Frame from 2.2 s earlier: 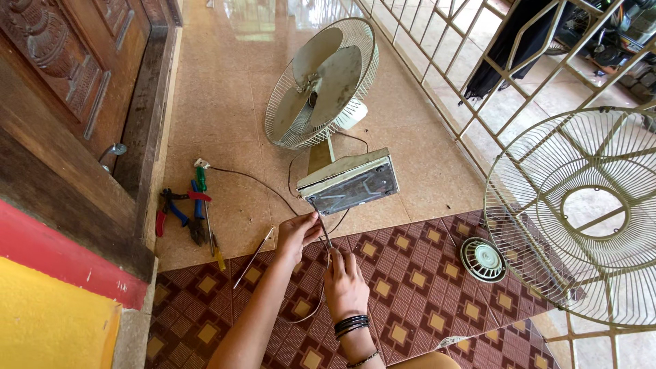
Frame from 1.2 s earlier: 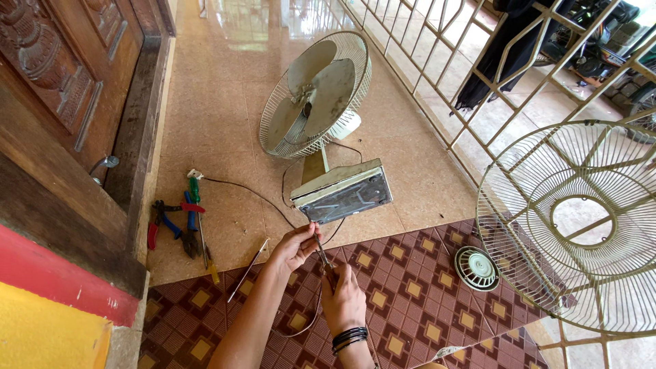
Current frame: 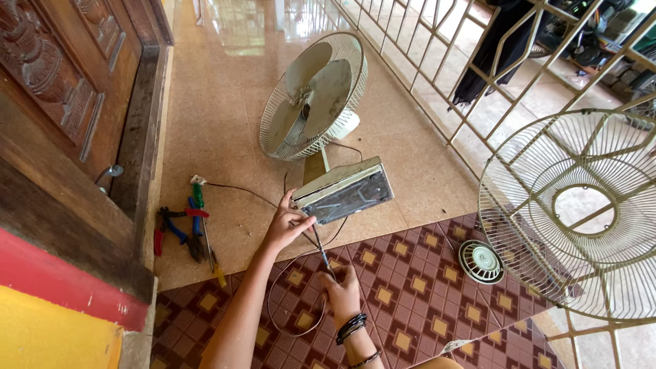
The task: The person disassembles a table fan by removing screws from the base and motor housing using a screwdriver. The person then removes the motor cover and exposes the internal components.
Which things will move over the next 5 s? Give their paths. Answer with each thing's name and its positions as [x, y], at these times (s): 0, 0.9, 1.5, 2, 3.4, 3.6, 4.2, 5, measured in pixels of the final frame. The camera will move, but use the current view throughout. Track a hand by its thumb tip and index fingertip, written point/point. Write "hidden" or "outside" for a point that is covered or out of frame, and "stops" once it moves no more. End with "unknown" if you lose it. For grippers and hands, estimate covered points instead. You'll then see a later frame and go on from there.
left hand: [314, 221]/[309, 229] [317, 219]/[315, 222] [318, 220]/[316, 223] [315, 221]/[313, 225] [315, 221]/[301, 199] [315, 221]/[311, 233] stops

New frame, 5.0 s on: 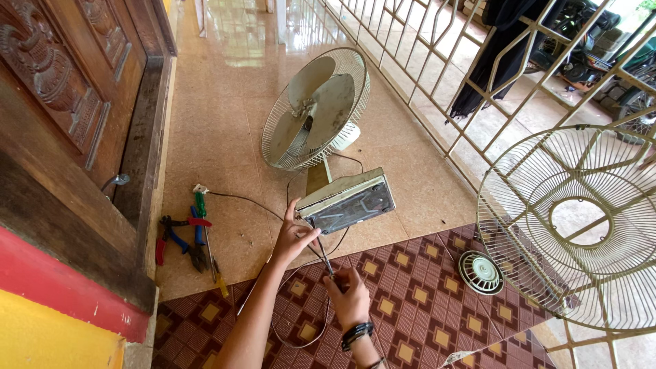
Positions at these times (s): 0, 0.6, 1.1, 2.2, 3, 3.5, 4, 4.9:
right hand: [327, 279]/[337, 277] [323, 278]/[330, 274] [322, 274]/[322, 278] [333, 273]/[319, 284] [334, 271]/[322, 279] [326, 269]/[330, 278] stops

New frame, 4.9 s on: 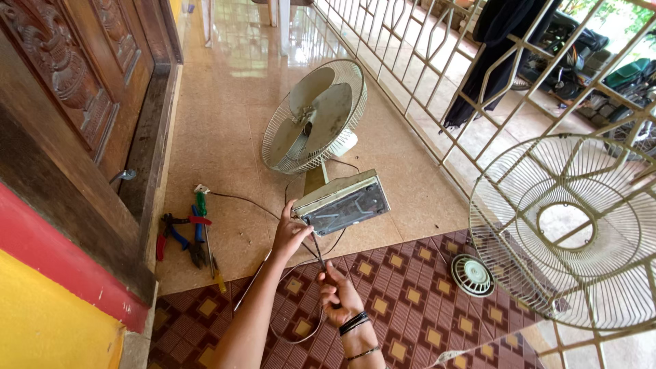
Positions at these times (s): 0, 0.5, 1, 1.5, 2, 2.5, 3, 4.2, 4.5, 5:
long black-handled screwdriver: [323, 266] [325, 266] [354, 277] [370, 277] [369, 280] [372, 282] [371, 279] [377, 269] stops
left hand: [312, 229]/[311, 234] [312, 230]/[312, 234] [316, 246]/[310, 248] [322, 262]/[316, 259] [320, 266]/[314, 262] [346, 210]/[320, 178] [342, 197]/[325, 177] [317, 222]/[300, 200] [318, 235]/[289, 217] [309, 244]/[298, 241]
right hand: [329, 266]/[325, 271] [319, 267]/[324, 271] [349, 285]/[351, 284] [365, 290]/[371, 286] [360, 291]/[367, 288] [363, 291]/[368, 290] [362, 291]/[367, 289] [370, 285]/[376, 284] stops

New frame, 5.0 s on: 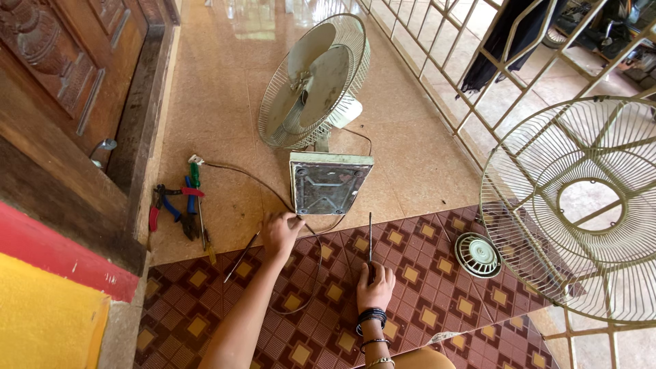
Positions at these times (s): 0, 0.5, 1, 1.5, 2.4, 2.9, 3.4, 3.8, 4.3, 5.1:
pale green table fan: [320, 127] [320, 127] [319, 128] [321, 134] [311, 133] [324, 138] [316, 133] [323, 137] [325, 143] [326, 144]
long black-handled screwdriver: [371, 253] [367, 255] [369, 244] [363, 213] stops
left hand: [303, 222]/[292, 218] [291, 208]/[282, 185] [358, 194]/[351, 153] [367, 189]/[345, 161] [299, 177]/[296, 180] [255, 132]/[254, 148] [286, 167]/[228, 145] [252, 160]/[223, 127] [238, 151]/[226, 121] [230, 137]/[219, 106]
right hand: [366, 265]/[373, 265] [367, 266]/[375, 265] [375, 266]/[385, 261] [372, 240]/[384, 233] [349, 226]/[355, 222] [358, 213]/[369, 208] [355, 208]/[370, 199] [358, 197]/[383, 183] [341, 185]/[385, 165] [346, 181]/[361, 174]

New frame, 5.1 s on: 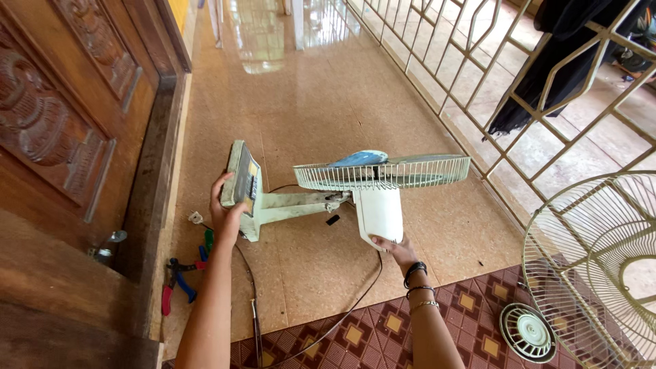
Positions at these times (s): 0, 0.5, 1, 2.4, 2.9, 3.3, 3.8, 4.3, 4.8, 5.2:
pale green table fan: [348, 197] [353, 220] [344, 230] [352, 204] [352, 200] [341, 224] [343, 240] [338, 233] stops
long black-handled screwdriver: outside outside outside outside outside outside outside outside [452, 364] outside
left hand: [245, 207]/[232, 173] [239, 224]/[214, 189] [356, 268]/[356, 256] [296, 216]/[322, 224] [285, 196]/[289, 195] [281, 209]/[281, 207] [286, 227]/[284, 233] [281, 222]/[282, 222] [290, 243]/[276, 247] [365, 273]/[347, 255]
right hand: [373, 241]/[388, 227] [374, 265]/[378, 250] [363, 284]/[378, 268] [373, 269]/[350, 233] [376, 260]/[356, 214] [374, 263]/[367, 194] [381, 241]/[372, 189] [405, 239]/[420, 211] [430, 341]/[440, 329] [455, 368]/[467, 366]

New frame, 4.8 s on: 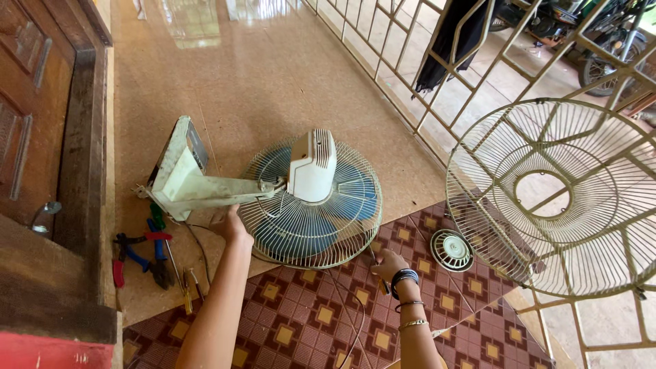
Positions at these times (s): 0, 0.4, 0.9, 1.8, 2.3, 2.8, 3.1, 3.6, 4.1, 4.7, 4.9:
long black-handled screwdriver: [380, 272] [402, 284] [339, 277] [216, 280] stops
green-handled screwdriver: [162, 229] [162, 229] [162, 229] [162, 229] [162, 229] [156, 229] [172, 239] [292, 219] [365, 209] [366, 205] [378, 197]
left hand: [236, 204]/[223, 211] [308, 219]/[290, 205] [266, 247]/[255, 250] [187, 265]/[175, 279] [176, 263]/[173, 268] [180, 250]/[176, 270] [175, 260]/[174, 288] [272, 270]/[265, 274] [332, 174]/[295, 131] [334, 185]/[317, 141] [336, 192]/[320, 147]
right hand: [372, 272]/[380, 262] [390, 285]/[401, 283] [337, 273]/[336, 264] [265, 282]/[268, 275] [273, 279]/[274, 276] [273, 280]/[274, 277] [274, 282]/[275, 278] [300, 241]/[298, 227] [358, 215]/[354, 203] [360, 207]/[358, 201] [370, 200]/[376, 186]

